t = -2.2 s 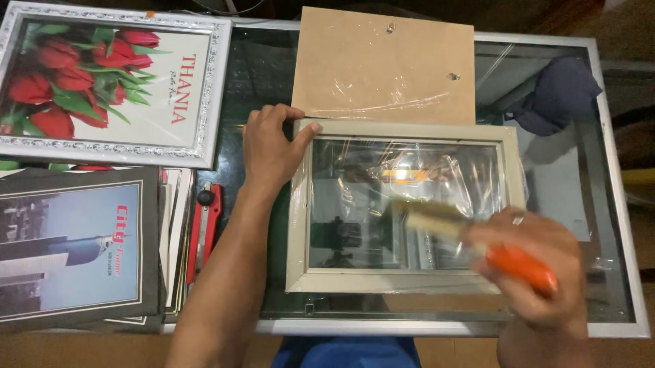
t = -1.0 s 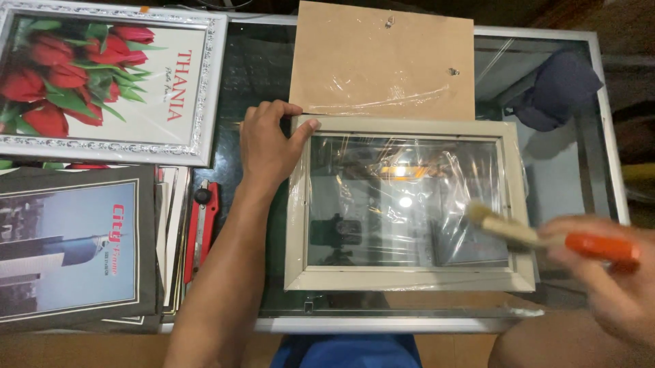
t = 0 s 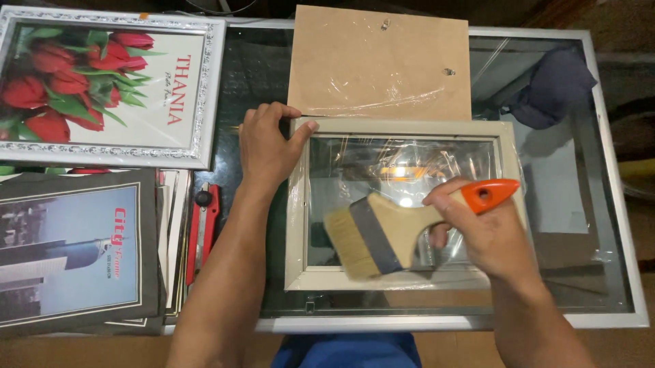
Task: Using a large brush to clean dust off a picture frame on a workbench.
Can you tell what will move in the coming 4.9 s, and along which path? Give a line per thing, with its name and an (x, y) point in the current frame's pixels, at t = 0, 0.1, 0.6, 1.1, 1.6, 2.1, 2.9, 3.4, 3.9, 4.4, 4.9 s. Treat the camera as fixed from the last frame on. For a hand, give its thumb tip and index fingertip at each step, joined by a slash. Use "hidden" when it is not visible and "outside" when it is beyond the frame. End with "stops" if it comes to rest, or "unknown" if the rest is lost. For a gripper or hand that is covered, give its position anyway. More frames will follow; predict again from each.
large paintbrush with orange-tipped handle: (409, 223) (465, 204) (420, 204) (551, 195) (422, 189) (426, 171) (392, 183) (494, 173) (500, 177) (396, 187) (448, 182)
right hand: (441, 204)/(433, 206) (501, 178)/(493, 178) (461, 198)/(440, 182) (650, 179)/(630, 180) (483, 181)/(469, 171) (485, 170)/(476, 159) (445, 182)/(436, 170) (574, 153)/(560, 155) (583, 162)/(569, 159) (453, 176)/(442, 171) (511, 165)/(503, 160)

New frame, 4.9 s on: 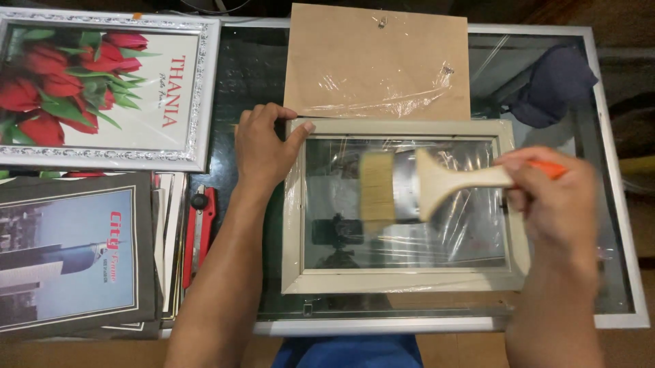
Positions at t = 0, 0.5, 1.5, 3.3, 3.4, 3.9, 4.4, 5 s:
large paintbrush with orange-tipped handle: (448, 181) (540, 190) (409, 192) (554, 188) (504, 181) (541, 174) (412, 183) (382, 190)
right hand: (512, 164)/(504, 159) (616, 179)/(601, 183) (474, 182)/(466, 178) (616, 193)/(617, 170) (574, 174)/(570, 165) (612, 174)/(606, 166) (476, 165)/(469, 163) (442, 176)/(431, 176)

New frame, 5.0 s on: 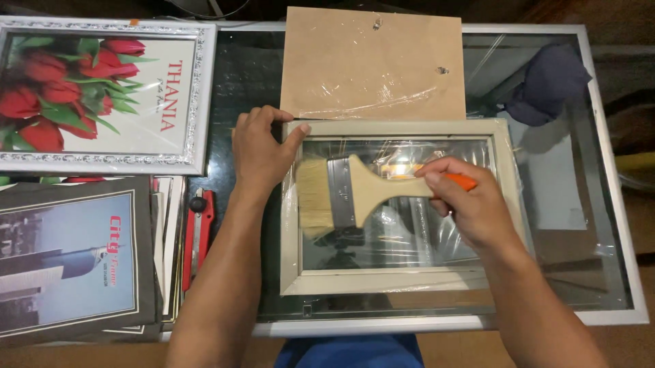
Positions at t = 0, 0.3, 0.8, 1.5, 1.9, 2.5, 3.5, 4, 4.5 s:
large paintbrush with orange-tipped handle: (379, 190) (524, 174) (445, 183) (459, 179) (374, 208) (440, 194) (517, 180) (434, 194) (391, 208)
right hand: (438, 176)/(428, 176) (603, 149)/(583, 160) (511, 163)/(501, 162) (529, 163)/(516, 163) (439, 188)/(428, 191) (506, 177)/(494, 177) (594, 162)/(578, 165) (499, 168)/(488, 170) (454, 187)/(443, 190)

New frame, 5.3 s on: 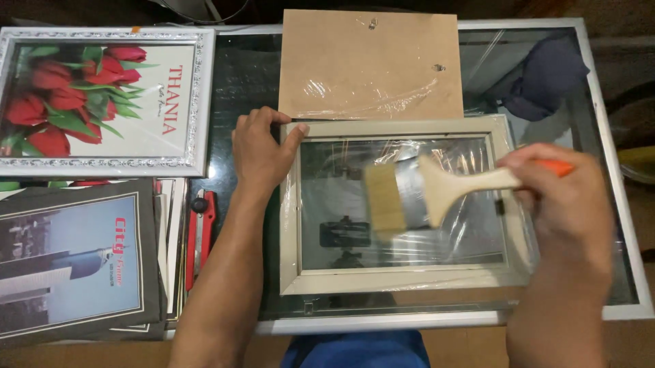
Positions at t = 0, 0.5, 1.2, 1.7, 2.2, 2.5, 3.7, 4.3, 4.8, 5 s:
large paintbrush with orange-tipped handle: (452, 187) (374, 213) (404, 198) (396, 192) (507, 175) (410, 180) (525, 165) (522, 164) (443, 204) (538, 193)
right hand: (516, 165)/(505, 167) (435, 193)/(425, 195) (465, 173)/(457, 173) (455, 173)/(447, 177) (579, 152)/(569, 154) (465, 165)/(456, 167) (604, 152)/(592, 152) (600, 145)/(590, 150) (508, 176)/(497, 178) (606, 168)/(589, 180)

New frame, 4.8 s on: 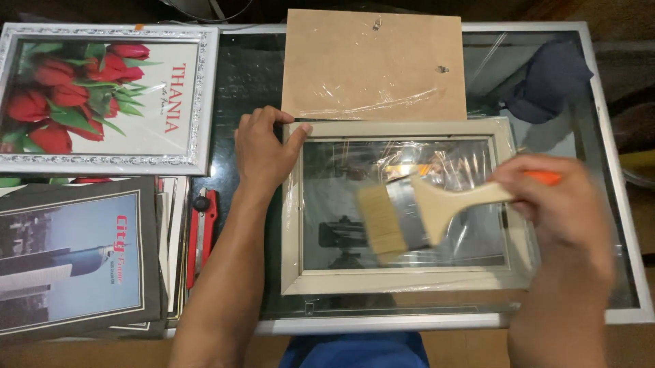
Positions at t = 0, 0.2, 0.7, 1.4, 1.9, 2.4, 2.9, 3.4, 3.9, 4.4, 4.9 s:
large paintbrush with orange-tipped handle: (446, 204) (541, 195) (480, 190) (404, 182) (440, 171) (478, 166) (539, 173) (441, 173) (425, 189) (400, 221) (375, 148)
left hand: (305, 129)/(289, 126) (305, 129)/(289, 127) (304, 130)/(288, 126) (304, 131)/(288, 127) (306, 130)/(290, 127) (310, 129)/(295, 127) (311, 130)/(295, 126) (310, 133)/(293, 129) (392, 217)/(399, 169) (398, 216)/(418, 202) (378, 170)/(383, 151)
right hand: (512, 177)/(501, 179) (610, 171)/(592, 182) (548, 169)/(536, 170) (461, 172)/(453, 178) (504, 155)/(495, 159) (553, 154)/(542, 152) (621, 156)/(611, 150) (461, 184)/(460, 160) (418, 212)/(420, 176) (482, 213)/(477, 161) (461, 141)/(459, 123)

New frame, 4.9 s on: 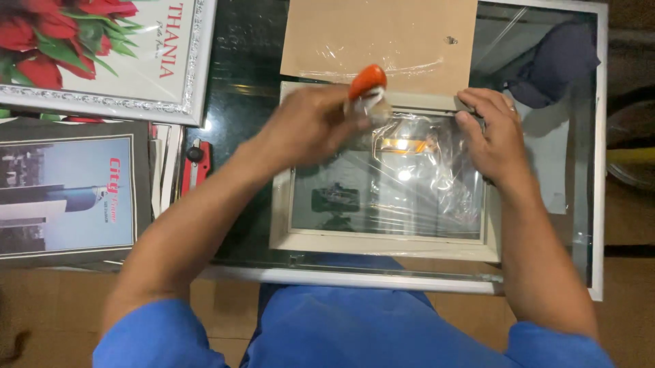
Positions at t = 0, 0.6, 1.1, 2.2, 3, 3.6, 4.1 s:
large paintbrush with orange-tipped handle: (366, 110) (404, 202) (417, 236) (489, 118) (263, 97) (487, 108) (555, 159)
left hand: (367, 133)/(373, 114) (407, 215)/(419, 204) (417, 235)/(445, 230) (485, 127)/(507, 115) (284, 109)/(273, 88) (369, 164)/(360, 108) (292, 115)/(280, 79)
right hand: (458, 114)/(459, 95) (461, 107)/(456, 96) (470, 102)/(457, 95) (533, 93)/(501, 69) (495, 90)/(482, 78) (442, 168)/(514, 99) (537, 159)/(588, 143)

